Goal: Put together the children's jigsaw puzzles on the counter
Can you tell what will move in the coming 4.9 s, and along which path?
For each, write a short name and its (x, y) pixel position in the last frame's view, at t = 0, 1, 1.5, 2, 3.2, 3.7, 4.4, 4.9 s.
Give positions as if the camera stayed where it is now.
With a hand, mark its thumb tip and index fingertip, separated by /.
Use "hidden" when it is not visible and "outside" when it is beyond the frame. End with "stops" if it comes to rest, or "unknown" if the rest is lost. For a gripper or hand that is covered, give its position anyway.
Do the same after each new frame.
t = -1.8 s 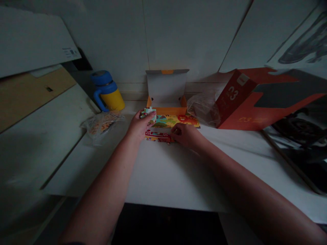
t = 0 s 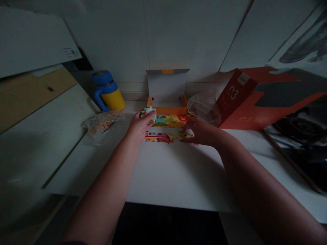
stack of jigsaw pieces: (149, 114) (149, 114) (149, 114) (149, 113) (149, 113) (152, 115) (149, 113) (159, 117)
yellow-green puzzle section: (185, 136) (181, 138) (181, 138) (180, 137) (179, 139) (182, 138) (187, 138) (187, 139)
left hand: (156, 112)/(150, 111) (156, 112)/(150, 110) (157, 112)/(150, 110) (156, 112)/(150, 110) (156, 112)/(150, 111) (159, 113)/(153, 111) (156, 111)/(150, 110) (167, 118)/(160, 111)
right hand: (182, 141)/(183, 134) (184, 146)/(182, 136) (183, 144)/(180, 137) (178, 142)/(177, 135) (177, 143)/(176, 135) (181, 146)/(179, 134) (186, 145)/(184, 136) (175, 129)/(174, 119)

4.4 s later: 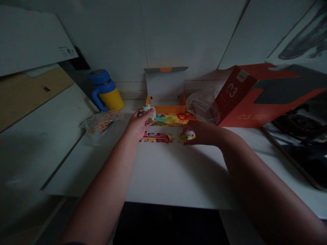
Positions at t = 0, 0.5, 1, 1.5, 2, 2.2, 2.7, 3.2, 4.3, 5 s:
stack of jigsaw pieces: (148, 112) (157, 116) (129, 104) (131, 105) (162, 118) (165, 120) (164, 119) (163, 118) (160, 115) (159, 116)
yellow-green puzzle section: (186, 137) (186, 138) (186, 138) (186, 138) (186, 138) (186, 138) (186, 138) (186, 138) (186, 138) (194, 138)
mint and white jigsaw piece: hidden hidden hidden hidden hidden hidden (173, 119) (175, 120) (199, 126) (197, 131)
left hand: (155, 110)/(149, 109) (165, 117)/(158, 110) (122, 96)/(125, 94) (128, 97)/(129, 98) (172, 123)/(166, 113) (175, 127)/(170, 115) (173, 122)/(167, 114) (173, 122)/(168, 114) (166, 116)/(160, 111) (166, 115)/(159, 111)
right hand: (186, 144)/(183, 135) (174, 128)/(173, 118) (177, 127)/(174, 126) (177, 128)/(175, 130) (173, 120)/(175, 123) (172, 121)/(176, 124) (175, 117)/(178, 121) (174, 120)/(179, 123) (198, 125)/(195, 125) (198, 135)/(198, 129)

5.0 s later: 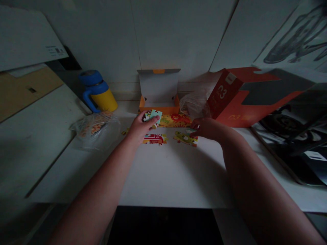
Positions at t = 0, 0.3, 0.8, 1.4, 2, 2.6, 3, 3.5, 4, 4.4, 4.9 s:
stack of jigsaw pieces: (153, 117) (153, 117) (159, 121) (156, 121) (151, 119) (151, 119) (152, 120) (161, 125) (162, 125) (160, 123) (150, 117)
mint green jigsaw piece: hidden hidden (164, 121) (178, 117) (181, 131) (181, 131) (181, 133) (182, 133) (182, 133) (183, 134) hidden
mint and lime jigsaw piece: hidden hidden hidden hidden hidden hidden hidden hidden (166, 124) (173, 115) (170, 130)
left hand: (159, 117)/(153, 112) (160, 118)/(153, 112) (168, 125)/(161, 117) (165, 123)/(160, 116) (160, 119)/(153, 115) (159, 119)/(152, 114) (161, 120)/(154, 115) (171, 130)/(165, 120) (171, 133)/(166, 120) (169, 128)/(164, 118) (157, 117)/(151, 114)
right hand: (191, 135)/(191, 130) (191, 136)/(188, 131) (173, 127)/(175, 127) (180, 116)/(182, 115) (182, 128)/(177, 126) (182, 134)/(178, 129) (181, 137)/(177, 129) (170, 130)/(168, 123) (171, 129)/(172, 125) (176, 119)/(180, 119) (174, 129)/(174, 128)

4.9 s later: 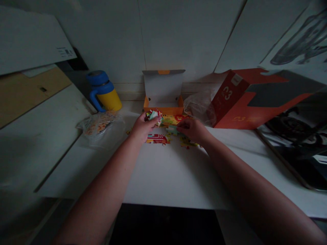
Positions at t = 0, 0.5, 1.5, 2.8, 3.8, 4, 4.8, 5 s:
yellow-green puzzle section: (190, 142) (190, 142) (193, 144) (197, 143) (200, 142) (200, 142) (200, 142) (203, 145)
mint and lime jigsaw piece: (173, 130) (174, 132) (176, 131) (182, 132) (183, 133) (183, 133) (183, 132) (185, 137)
right hand: (178, 129)/(177, 129) (180, 128)/(178, 127) (183, 136)/(179, 133) (184, 135)/(183, 133) (192, 132)/(189, 133) (193, 132)/(190, 134) (188, 136)/(186, 132) (190, 141)/(188, 137)

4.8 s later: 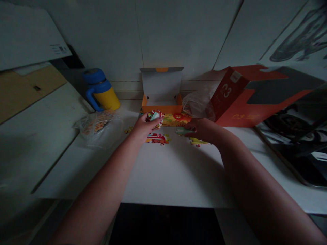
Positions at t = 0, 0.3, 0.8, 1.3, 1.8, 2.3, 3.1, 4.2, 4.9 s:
stack of jigsaw pieces: (155, 118) (156, 118) (163, 123) (163, 122) (162, 125) (150, 114) stops
red train puzzle section: (156, 138) (156, 138) (156, 138) (156, 138) (156, 138) (156, 138) (156, 138) (152, 146) (153, 148)
red and white jigsaw piece: (160, 136) (160, 136) (160, 136) (160, 136) (160, 136) (160, 136) hidden (159, 144) (161, 146)
mint jigsaw piece with red corner: hidden hidden (165, 124) (168, 124) (169, 125) (177, 124) (161, 138) (163, 134) (163, 133)
left hand: (164, 119)/(158, 115) (164, 119)/(158, 116) (172, 131)/(167, 118) (170, 123)/(168, 119) (168, 119)/(166, 119) (151, 108)/(149, 110) stops
right hand: (187, 135)/(185, 131) (189, 139)/(187, 136) (170, 126)/(173, 125) (172, 126)/(176, 125) (171, 124)/(176, 122) (175, 121)/(176, 118) (166, 138)/(162, 134) (163, 138)/(162, 132) (183, 139)/(181, 132)

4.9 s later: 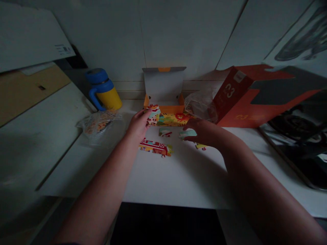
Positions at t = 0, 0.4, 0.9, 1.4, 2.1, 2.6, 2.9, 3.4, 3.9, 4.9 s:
stack of jigsaw pieces: (153, 114) (153, 114) (153, 114) (153, 114) (165, 123) (164, 126) (164, 125) (154, 115) stops
yellow-green puzzle section: (202, 146) (202, 146) (201, 143) (210, 138) (210, 138) (210, 138) (210, 138) (210, 138) (210, 138) hidden
red striped jigsaw piece: hidden hidden hidden hidden hidden (171, 120) (172, 119) (184, 120) (175, 130) (174, 134)
left hand: (153, 109)/(151, 110) (153, 109)/(151, 110) (153, 109)/(151, 111) (153, 109)/(151, 110) (167, 117)/(165, 118) (171, 122)/(169, 119) (171, 122)/(168, 118) (156, 111)/(152, 111) stops
right hand: (185, 139)/(182, 132) (183, 140)/(181, 132) (186, 136)/(184, 128) (165, 157)/(161, 145) (171, 126)/(175, 124) (174, 122)/(179, 127) (173, 122)/(179, 125) (183, 117)/(183, 116) (174, 127)/(172, 127) (171, 135)/(172, 134)

